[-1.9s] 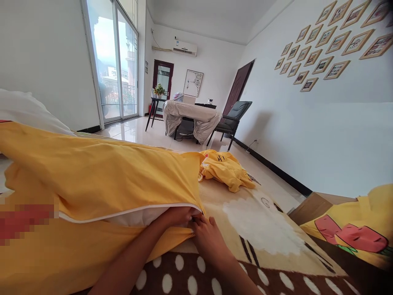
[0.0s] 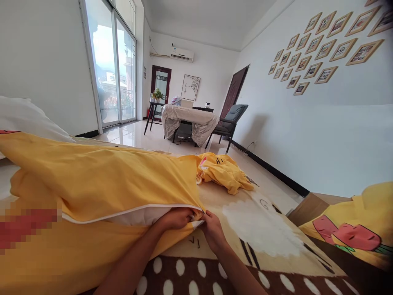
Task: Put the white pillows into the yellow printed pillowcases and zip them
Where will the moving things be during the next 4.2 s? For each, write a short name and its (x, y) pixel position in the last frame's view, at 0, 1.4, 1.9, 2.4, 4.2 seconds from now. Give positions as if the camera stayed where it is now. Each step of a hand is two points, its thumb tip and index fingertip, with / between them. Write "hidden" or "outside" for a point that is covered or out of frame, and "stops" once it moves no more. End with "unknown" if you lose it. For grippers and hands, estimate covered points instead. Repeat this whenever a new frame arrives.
yellow printed pillowcase: (104, 190) (110, 187) (108, 189) (107, 190) (107, 210)
white pillow: (129, 218) (134, 218) (134, 218) (131, 217) (113, 192)
left hand: (192, 219)/(196, 224) (196, 215)/(202, 210) (194, 207)/(198, 206) (198, 213)/(200, 210) unknown
right hand: (199, 216)/(198, 214) (198, 210)/(195, 210) (198, 209)/(195, 210) (195, 209)/(194, 217) (208, 219)/(208, 219)

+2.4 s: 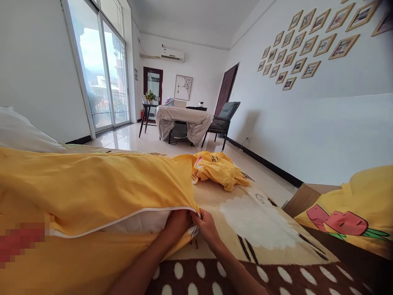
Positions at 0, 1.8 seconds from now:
yellow printed pillowcase: (98, 198) (98, 219)
white pillow: (126, 224) (104, 199)
right hand: (191, 210)/(191, 218) (204, 219)/(204, 219)

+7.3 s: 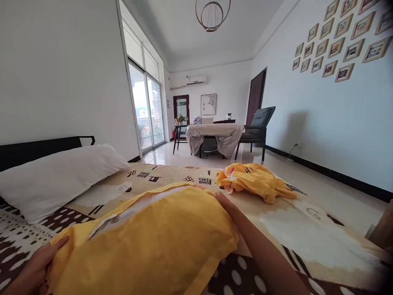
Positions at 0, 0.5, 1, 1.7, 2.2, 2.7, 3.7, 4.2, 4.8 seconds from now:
yellow printed pillowcase: hidden (185, 231) (199, 229) (190, 204) (191, 201) (190, 201) (188, 203) (187, 203) (184, 204)
white pillow: hidden (181, 203) (192, 207) (177, 215) (181, 214) (183, 218) (178, 218) stops

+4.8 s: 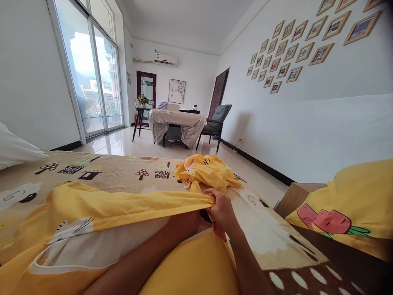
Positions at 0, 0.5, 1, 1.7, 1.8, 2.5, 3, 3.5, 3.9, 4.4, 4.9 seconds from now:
right hand: (211, 207)/(203, 196) (206, 203)/(201, 195) (209, 205)/(199, 199) (209, 204)/(202, 196) (209, 204)/(202, 199) (207, 205)/(199, 204) (206, 206)/(199, 205) (207, 207)/(200, 205) (205, 207)/(197, 204) (207, 205)/(199, 199) (207, 203)/(198, 197)

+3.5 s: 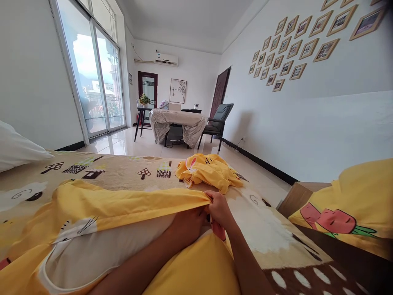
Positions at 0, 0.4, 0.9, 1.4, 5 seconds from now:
right hand: (208, 206)/(202, 204) (207, 206)/(198, 203) (208, 203)/(200, 198) (208, 202)/(200, 195) (206, 193)/(200, 192)

